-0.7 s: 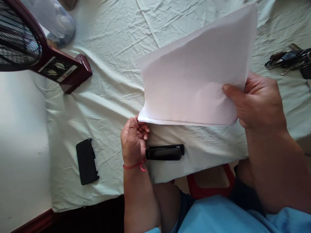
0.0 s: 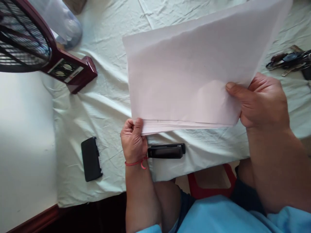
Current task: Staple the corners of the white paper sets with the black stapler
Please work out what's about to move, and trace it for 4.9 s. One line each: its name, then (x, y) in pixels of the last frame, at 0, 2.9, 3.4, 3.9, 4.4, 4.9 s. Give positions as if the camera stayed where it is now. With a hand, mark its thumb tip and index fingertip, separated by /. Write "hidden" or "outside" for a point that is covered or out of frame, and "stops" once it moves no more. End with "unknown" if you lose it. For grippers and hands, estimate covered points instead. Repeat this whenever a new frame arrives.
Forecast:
stack of white paper sheets: (197, 72) (179, 91) (180, 101) (170, 88) (179, 94) (185, 101)
left hand: (142, 116)/(138, 127) (140, 121)/(136, 117) (148, 126)/(139, 122) (143, 118)/(142, 116) (142, 121)/(137, 112) (146, 119)/(143, 118)
right hand: (224, 88)/(227, 76) (210, 109)/(213, 97) (209, 109)/(211, 102) (210, 103)/(217, 108) (210, 108)/(218, 104) unknown

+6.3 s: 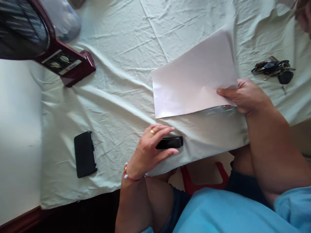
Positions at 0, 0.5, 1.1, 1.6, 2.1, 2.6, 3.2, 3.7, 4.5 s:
stack of white paper sheets: (195, 79) (195, 73) (195, 79) (194, 79) (193, 79) (189, 63) (187, 75) (188, 72) (184, 66)
black stapler: (166, 142) (151, 131) (144, 130) (145, 131) (150, 135) (153, 137) stops
left hand: (175, 144)/(173, 131) (153, 133)/(153, 127) (151, 131)/(149, 125) (151, 129)/(150, 127) (155, 133)/(155, 133) (135, 114)/(138, 112) (145, 116)/(142, 128) (143, 115)/(142, 130) (137, 110)/(138, 118)
right hand: (215, 93)/(220, 94) (212, 91)/(217, 88) (213, 95)/(218, 94) (213, 95)/(217, 93) (212, 92)/(216, 89) (211, 86)/(218, 79) (206, 86)/(212, 82) (210, 86)/(214, 79) (208, 84)/(214, 79)

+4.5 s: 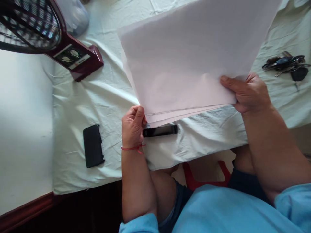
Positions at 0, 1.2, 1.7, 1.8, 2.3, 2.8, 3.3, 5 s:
stack of white paper sheets: (193, 60) (187, 55) (183, 56) (184, 55) (188, 55) (185, 56) (185, 56) (184, 68)
left hand: (144, 104)/(144, 112) (138, 101)/(132, 106) (135, 98)/(123, 97) unknown
right hand: (216, 79)/(223, 74) (215, 80)/(221, 76) (214, 81)/(219, 75) (215, 81)/(219, 76) (216, 81)/(220, 74) (216, 84)/(221, 75) (216, 83)/(219, 74) (214, 88)/(219, 71)

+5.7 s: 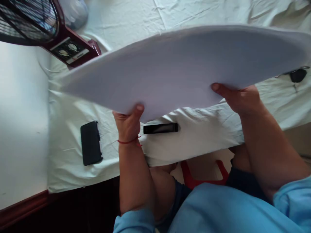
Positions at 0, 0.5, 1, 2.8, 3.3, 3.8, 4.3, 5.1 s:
stack of white paper sheets: (182, 71) (184, 85) (185, 70) (186, 65) (199, 75) (207, 78) (210, 83) (209, 85)
right hand: (211, 88)/(217, 74) (206, 92)/(213, 83) (205, 95)/(209, 88) (205, 90)/(214, 80) (215, 89)/(219, 85) (222, 92)/(225, 88) (226, 94)/(229, 91) (227, 95)/(230, 92)

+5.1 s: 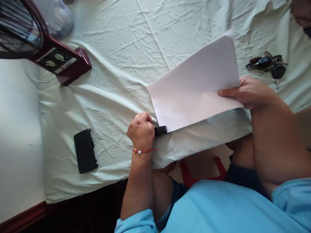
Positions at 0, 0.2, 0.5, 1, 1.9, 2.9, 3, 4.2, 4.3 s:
stack of white paper sheets: (198, 85) (200, 80) (199, 64) (188, 70) (186, 74) (187, 71) (185, 73) (181, 75) (181, 73)
black stapler: (155, 131) (155, 132) (156, 141) stops
left hand: (145, 122)/(151, 123) (144, 124)/(149, 126) (148, 125)/(154, 126) (151, 112)/(145, 120) (147, 110)/(142, 116) (138, 107)/(138, 113) (141, 109)/(136, 115) (133, 107)/(134, 117) (132, 106)/(135, 115)
right hand: (215, 94)/(219, 90) (216, 92)/(219, 86) (215, 87)/(219, 76) (207, 89)/(211, 79) (204, 88)/(206, 79) (203, 86)/(208, 77) (202, 87)/(206, 79) stops

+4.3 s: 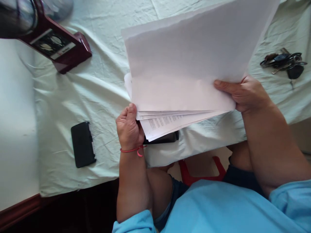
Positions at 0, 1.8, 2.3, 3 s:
stack of white paper sheets: (192, 67) (163, 49) (170, 80) (174, 73)
left hand: (136, 100)/(138, 110) (123, 101)/(112, 100) (101, 102)/(108, 108) (134, 102)/(130, 101)

